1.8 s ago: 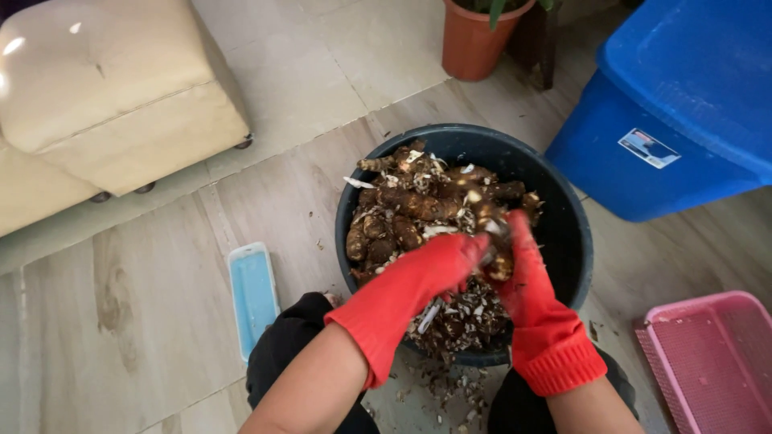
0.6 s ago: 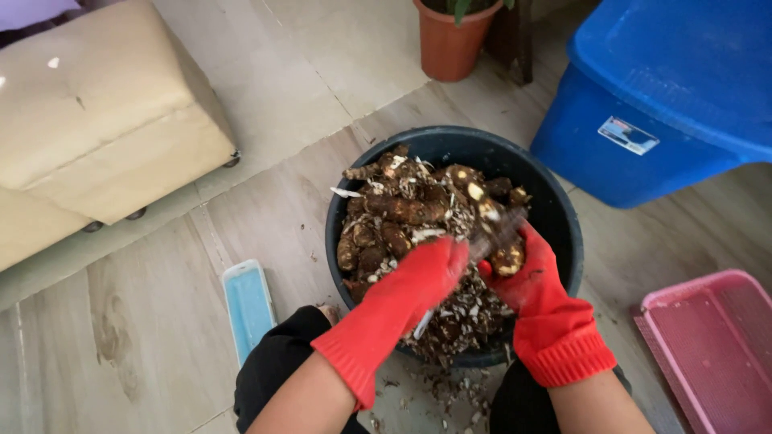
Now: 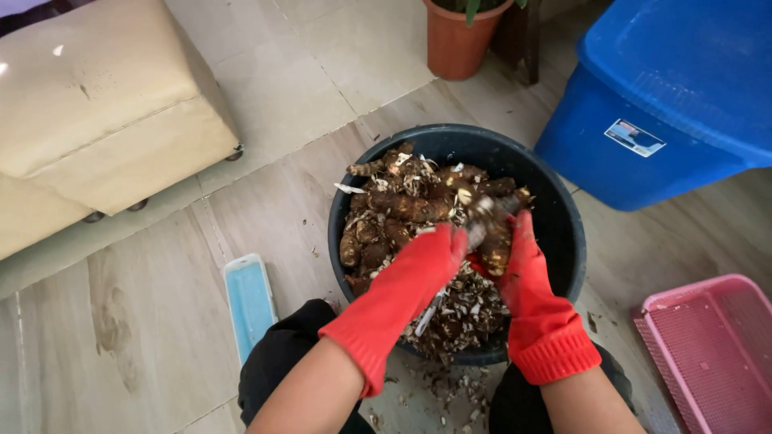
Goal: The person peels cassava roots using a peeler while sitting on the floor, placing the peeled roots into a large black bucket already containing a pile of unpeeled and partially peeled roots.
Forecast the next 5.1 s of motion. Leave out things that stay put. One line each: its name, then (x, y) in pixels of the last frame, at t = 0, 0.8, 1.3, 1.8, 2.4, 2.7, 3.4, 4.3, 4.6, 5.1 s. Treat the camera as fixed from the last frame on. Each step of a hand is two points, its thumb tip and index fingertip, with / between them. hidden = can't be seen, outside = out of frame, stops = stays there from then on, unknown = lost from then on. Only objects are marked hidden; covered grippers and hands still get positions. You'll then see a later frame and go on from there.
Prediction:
metal peeler: (489, 217) (490, 236) (498, 218) (480, 218) (458, 184) (492, 210) (509, 233) (498, 235) (510, 250) (526, 253)
partly peeled cassava root: (489, 231) (500, 225) (504, 224) (499, 227) (496, 227) (507, 225) (489, 216) (496, 231) (509, 223) (517, 218)
left hand: (472, 238)/(455, 250) (472, 250)/(457, 247) (482, 236)/(466, 253) (469, 236)/(457, 249) (460, 214)/(449, 230) (476, 236)/(460, 245) (487, 253)/(472, 263) (474, 247)/(456, 250) (493, 262)/(476, 267) (507, 260)/(491, 261)
right hand: (524, 212)/(503, 214) (466, 248)/(507, 204) (499, 231)/(515, 209) (527, 210)/(514, 206) (528, 209)/(509, 207) (530, 216)/(514, 211) (516, 212)/(511, 212) (518, 216)/(503, 221) (525, 206)/(506, 216) (512, 208)/(494, 201)

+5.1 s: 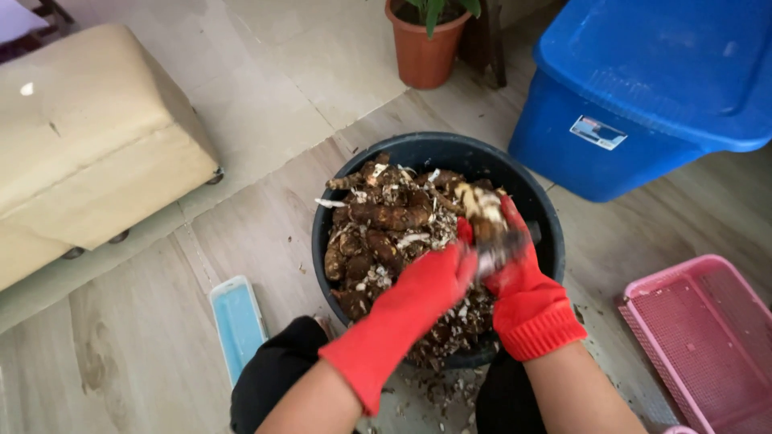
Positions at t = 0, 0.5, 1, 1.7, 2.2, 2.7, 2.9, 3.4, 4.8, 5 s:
metal peeler: (497, 253) (485, 246) (481, 241) (450, 193) (452, 195) (452, 195) (442, 200) (448, 198) (444, 195) (482, 259)
partly peeled cassava root: (485, 219) (476, 213) (477, 215) (471, 228) (469, 224) (475, 222) (465, 230) (467, 224) (458, 231) (465, 220)
left hand: (478, 261)/(465, 263) (472, 253)/(453, 257) (460, 252)/(443, 253) (434, 210)/(419, 212) (435, 217)/(421, 219) (438, 228)/(425, 236) (427, 215)/(415, 219) (436, 228)/(422, 232) (432, 212)/(418, 220) (459, 256)/(445, 260)
right hand: (478, 210)/(463, 204) (499, 205)/(471, 211) (498, 205)/(473, 214) (487, 213)/(458, 225) (484, 212)/(468, 217) (493, 208)/(468, 212) (483, 216)/(456, 221) (484, 214)/(460, 219) (471, 218)/(454, 226) (482, 221)/(472, 224)

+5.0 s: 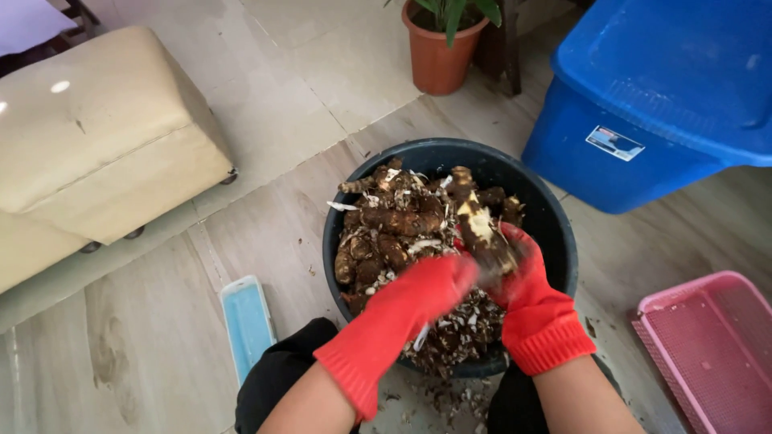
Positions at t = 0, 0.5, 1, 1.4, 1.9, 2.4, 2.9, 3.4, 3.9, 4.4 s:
metal peeler: (496, 265) (468, 213) (485, 237) (494, 246) (490, 255) (493, 258) (494, 273) (506, 254) (450, 198) (446, 201)
partly peeled cassava root: (479, 225) (475, 234) (477, 223) (493, 218) (492, 221) (494, 219) (502, 229) (498, 218) (483, 234) (476, 239)
left hand: (474, 262)/(458, 265) (456, 234)/(442, 242) (469, 249)/(451, 254) (483, 266)/(468, 282) (478, 270)/(460, 270) (477, 269)/(459, 271) (474, 277)/(453, 276) (492, 270)/(473, 281) (437, 204)/(424, 206) (428, 213)/(416, 221)
right hand: (495, 227)/(485, 230) (484, 228)/(476, 220) (473, 246)/(498, 216) (505, 218)/(493, 217) (503, 216)/(486, 218) (508, 214)/(485, 220) (515, 225)/(494, 223) (517, 218)/(499, 222) (500, 224)/(471, 222) (491, 223)/(469, 229)

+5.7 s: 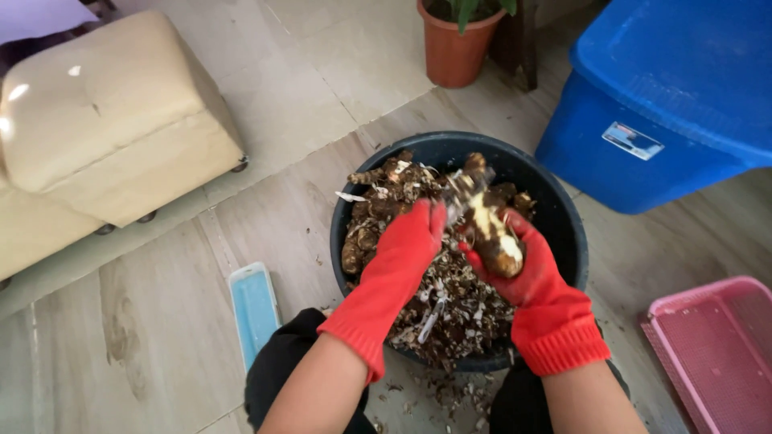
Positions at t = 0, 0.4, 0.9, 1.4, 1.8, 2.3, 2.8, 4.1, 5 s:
metal peeler: (462, 197) (485, 224) (467, 201) (457, 186) (470, 197) (471, 219) (482, 209) (456, 178) (464, 199)
left hand: (452, 215)/(435, 219) (467, 235)/(449, 240) (454, 218)/(439, 222) (438, 199)/(425, 204) (449, 209)/(433, 210) (453, 229)/(437, 233) (462, 214)/(445, 219) (441, 198)/(425, 190) (448, 214)/(437, 214)
right hand: (502, 212)/(482, 218) (509, 213)/(487, 219) (490, 211)/(471, 220) (491, 215)/(469, 226) (498, 216)/(480, 225) (497, 220)/(488, 227) (488, 218)/(477, 221) (487, 216)/(470, 222) (507, 226)/(478, 230)

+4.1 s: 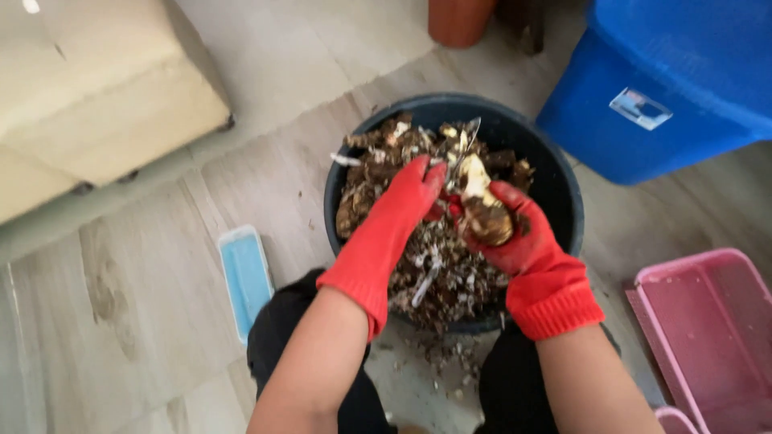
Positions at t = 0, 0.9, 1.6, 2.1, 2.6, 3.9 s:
metal peeler: (458, 147) (468, 169) (481, 200) (482, 158) (489, 188) (525, 197)
partly peeled cassava root: (480, 194) (492, 211) (509, 201) (498, 209) (494, 210) (505, 178)
left hand: (442, 167)/(425, 159) (452, 184)/(438, 184) (467, 203)/(450, 206) (466, 175)/(454, 178) (469, 207)/(453, 198) (514, 206)/(497, 224)
right hand: (491, 187)/(472, 193) (510, 198)/(480, 201) (528, 192)/(504, 197) (516, 190)/(487, 200) (510, 188)/(492, 202) (523, 164)/(506, 170)

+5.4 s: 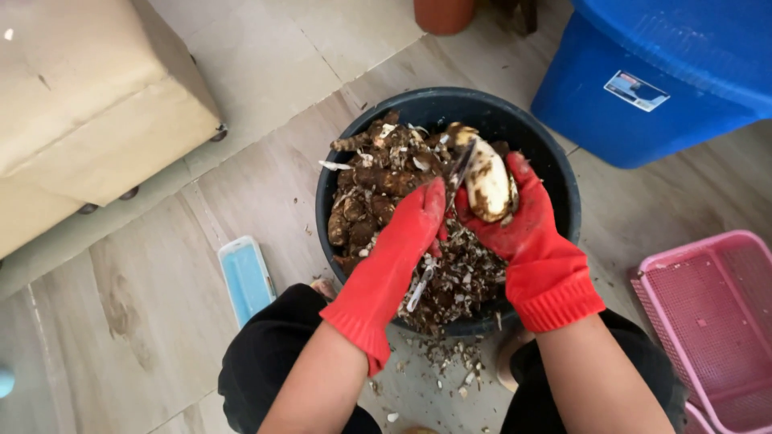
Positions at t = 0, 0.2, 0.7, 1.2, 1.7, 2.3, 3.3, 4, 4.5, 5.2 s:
metal peeler: (460, 168) (476, 172) (474, 214) (484, 214) (516, 233) (476, 208) (491, 217) (479, 153) (461, 157) (472, 152)
partly peeled cassava root: (485, 176) (481, 177) (482, 181) (487, 177) (495, 171) (473, 187) (492, 178) (485, 178) stops
left hand: (443, 188)/(449, 199) (466, 194)/(463, 205) (466, 221)/(466, 239) (477, 228)/(477, 246) (491, 247)/(472, 251) (462, 221)/(456, 234) (476, 218)/(478, 244) (454, 167)/(444, 174) (442, 173)/(441, 185) (459, 176)/(456, 188)
right hand: (501, 157)/(477, 169) (501, 157)/(476, 163) (511, 158)/(480, 161) (514, 159)/(482, 161) (508, 161)/(486, 158) (490, 175)/(474, 164) (509, 175)/(486, 170) (504, 165)/(480, 166) (492, 164)/(470, 172) (494, 169)/(476, 174)

